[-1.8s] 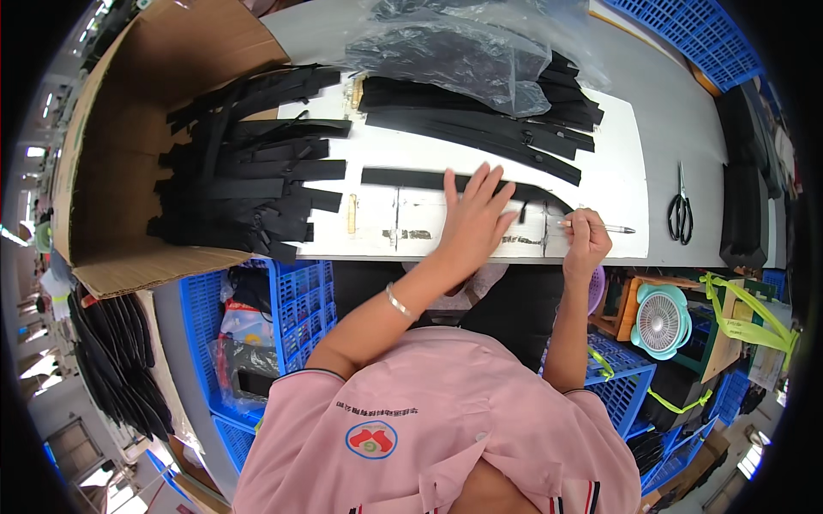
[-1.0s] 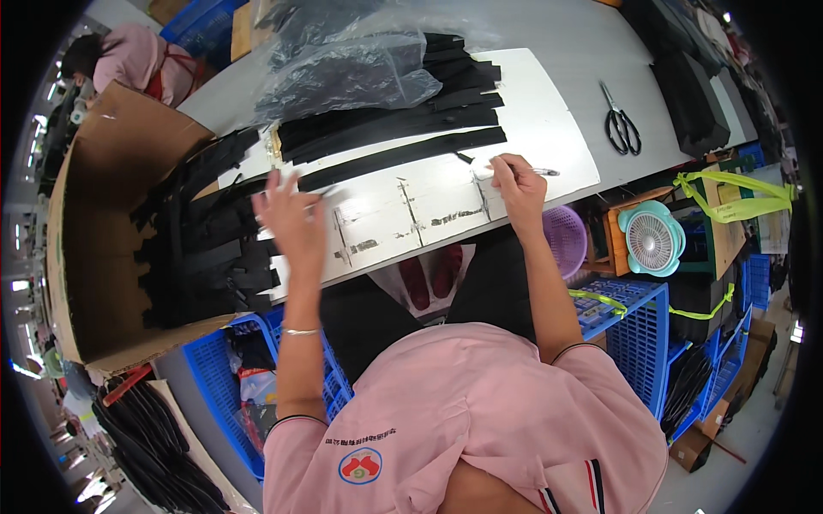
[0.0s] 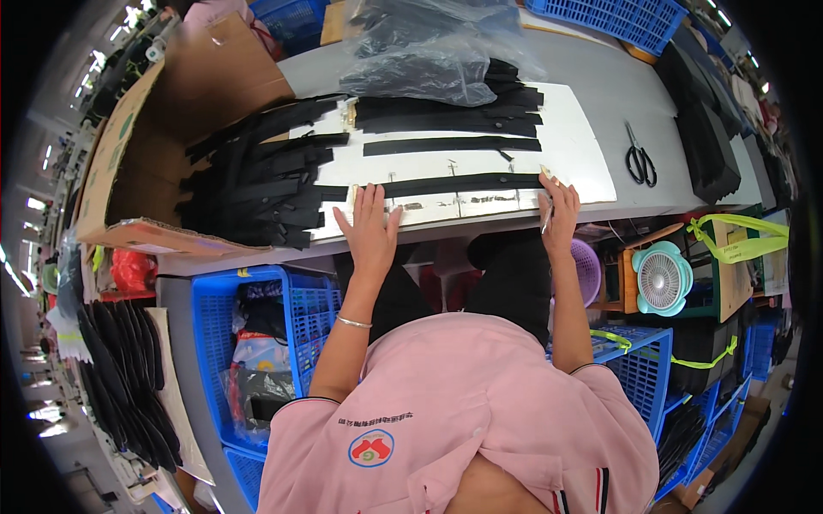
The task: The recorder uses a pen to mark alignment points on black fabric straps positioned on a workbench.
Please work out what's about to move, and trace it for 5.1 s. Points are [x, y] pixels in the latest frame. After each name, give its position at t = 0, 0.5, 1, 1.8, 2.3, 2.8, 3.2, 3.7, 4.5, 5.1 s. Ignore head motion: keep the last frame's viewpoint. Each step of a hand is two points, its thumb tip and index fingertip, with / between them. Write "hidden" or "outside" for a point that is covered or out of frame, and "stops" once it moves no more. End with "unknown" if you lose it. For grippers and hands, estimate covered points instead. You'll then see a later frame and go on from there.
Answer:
marking pen: [548, 216] [518, 176] [425, 179] [416, 188] [484, 174] [477, 176] [478, 177] [474, 181] [531, 173] [527, 179]
left hand: [398, 212]/[377, 188] [405, 221]/[384, 195] [408, 225]/[387, 196] [408, 225]/[387, 198] [404, 228]/[383, 199] [453, 196]/[452, 185] [453, 198]/[451, 188] [452, 200]/[451, 191] [506, 192]/[504, 185] [506, 194]/[504, 187]
right hand: [539, 196]/[544, 175] [494, 174]/[489, 163] [404, 183]/[405, 185] [399, 195]/[402, 199] [465, 171]/[464, 179] [461, 173]/[463, 178] [461, 179]/[463, 186] [459, 185]/[461, 191] [516, 170]/[514, 177] [515, 177]/[516, 185]

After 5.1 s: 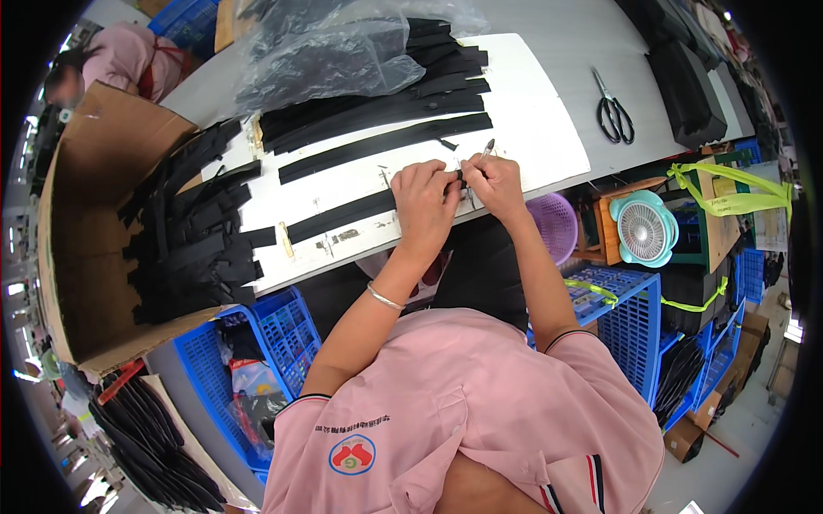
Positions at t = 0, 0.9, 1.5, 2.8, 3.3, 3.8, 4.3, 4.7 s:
marking pen: [478, 163] [432, 187] [464, 199] [424, 235] [501, 212] [504, 207] [361, 188] [355, 198]
black zipper strap: [396, 198] [393, 200] [390, 196] [382, 145] stops
black zipper strap: hidden hidden hidden [305, 218] [390, 194] stops
left hand: [455, 186]/[452, 178] [397, 237]/[382, 208] [401, 231]/[383, 202] [385, 191]/[381, 188] [371, 232]/[352, 205] [346, 246]/[319, 222] [352, 246]/[323, 224] [354, 247]/[324, 225]
right hand: [463, 165]/[466, 172] [404, 198]/[405, 199] [430, 194]/[428, 193] [410, 212]/[407, 191] [488, 193]/[497, 168] [491, 185]/[496, 165] [335, 204]/[335, 200] [334, 209]/[336, 205]

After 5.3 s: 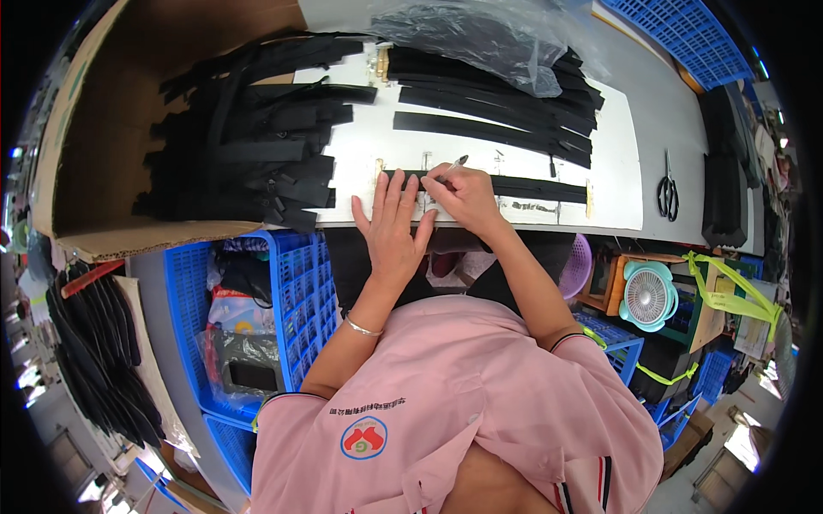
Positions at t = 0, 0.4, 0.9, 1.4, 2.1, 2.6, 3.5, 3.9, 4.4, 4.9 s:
marking pen: [446, 172] [530, 173] [522, 172] [519, 180] [584, 182] [566, 181] [597, 200] [598, 194] [588, 189] [548, 227]
black zipper strap: [487, 184] [485, 185] [486, 185] [486, 185] [488, 186] [485, 188] [485, 181] [491, 129] stops
black zipper strap: hidden hidden hidden hidden hidden hidden hidden hidden [245, 159] [464, 183]
left hand: [431, 213]/[415, 180] [432, 215]/[412, 179] [495, 222]/[490, 188] [492, 222]/[489, 187] [501, 214]/[497, 186] [542, 197]/[545, 188] [515, 189]/[536, 161] [502, 143]/[510, 122] [277, 153]/[273, 141] [520, 188]/[526, 167]
right hand: [427, 182]/[429, 181] [508, 167]/[505, 169] [501, 168]/[502, 169] [497, 181]/[497, 184] [564, 176]/[559, 178] [554, 178]/[553, 178] [573, 190]/[568, 194] [575, 183]/[569, 184] [566, 180]/[562, 180] [542, 198]/[551, 185]

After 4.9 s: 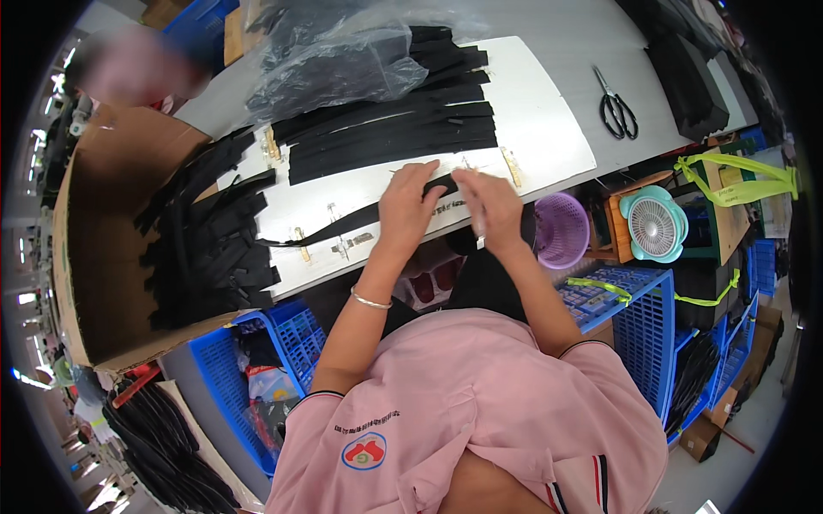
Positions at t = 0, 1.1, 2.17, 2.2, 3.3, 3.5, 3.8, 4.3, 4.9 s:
marking pen: [478, 216] [522, 196] [501, 159] [501, 159] [445, 168] [435, 173] [432, 177] [430, 183] [443, 175]
black zipper strap: [379, 212] [402, 199] stops
left hand: [440, 190]/[435, 167] [448, 217]/[436, 185] [452, 219]/[441, 188] [452, 220]/[441, 188] [423, 234]/[404, 204] [425, 234]/[404, 204] [425, 233]/[405, 203] [425, 234]/[404, 201] [342, 237]/[332, 218]
right hand: [462, 190]/[461, 174] [504, 171]/[503, 151] [478, 165]/[478, 171] [479, 166]/[479, 173] [419, 174]/[416, 178] [412, 180]/[412, 183] [411, 181]/[414, 182] [411, 195]/[414, 195] [417, 185]/[420, 194]

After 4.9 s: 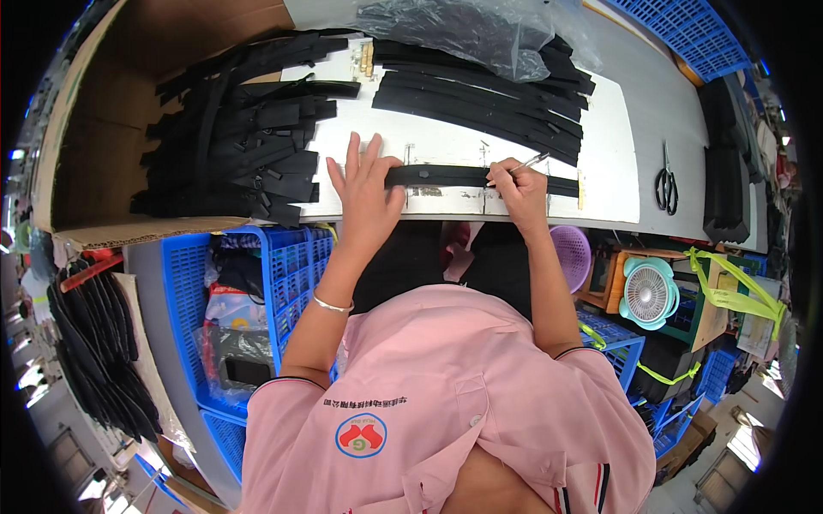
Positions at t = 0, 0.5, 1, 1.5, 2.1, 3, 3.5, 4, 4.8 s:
marking pen: [519, 168] [519, 168] [522, 168] [463, 148] [432, 150] [445, 179] [503, 182] [515, 206] [559, 232]
black zipper strap: [473, 176] [474, 176] [474, 175] [475, 176] [475, 177] [474, 178] [473, 146] [476, 126] [476, 126]
black zipper strap: hidden hidden hidden hidden hidden hidden hidden [298, 158] [474, 175]
left hand: [398, 183]/[395, 160] [399, 189]/[399, 158] [421, 212]/[401, 172] [423, 212]/[403, 171] [426, 213]/[405, 172] [422, 214]/[400, 172] [263, 174]/[255, 145] [377, 158]/[380, 139] [418, 204]/[397, 165]
right hand: [492, 166]/[488, 175] [491, 167]/[486, 174] [494, 166]/[489, 173] [427, 153]/[426, 153] [407, 157]/[415, 159] [414, 182]/[419, 179] [500, 174]/[490, 152] [503, 187]/[508, 166] [554, 210]/[565, 194]

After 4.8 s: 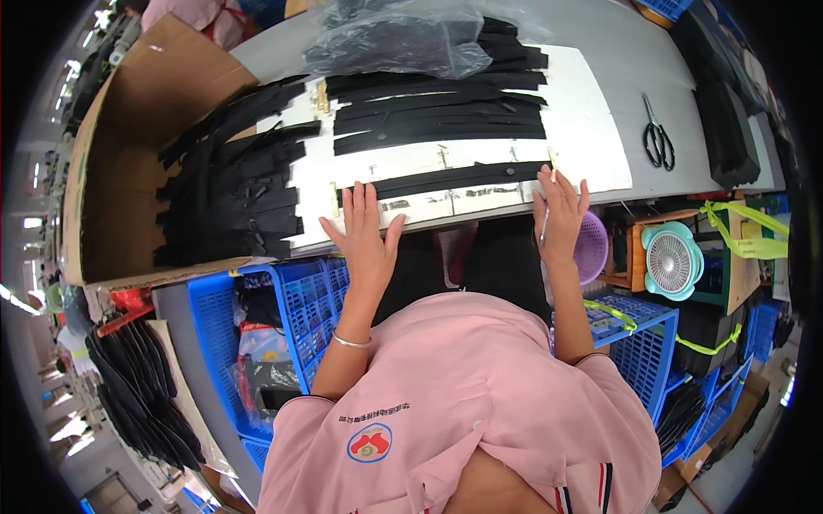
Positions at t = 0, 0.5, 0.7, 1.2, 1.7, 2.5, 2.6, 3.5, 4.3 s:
marking pen: [545, 216] [526, 183] [432, 160] [409, 160] [408, 170] [489, 156] [487, 156] [473, 168] [512, 176]
left hand: [398, 219]/[370, 186] [394, 218]/[365, 190] [397, 217]/[368, 189] [401, 216]/[371, 188] [400, 216]/[370, 188] [397, 218]/[369, 189] [400, 216]/[370, 186] [448, 213]/[438, 184] [425, 211]/[418, 184]
right hand: [536, 195]/[541, 176] [489, 168]/[485, 158] [400, 164]/[396, 163] [382, 173]/[389, 172] [385, 186]/[390, 184] [459, 160]/[462, 164] [457, 160]/[461, 164] [448, 173]/[456, 181] [489, 175]/[496, 158]

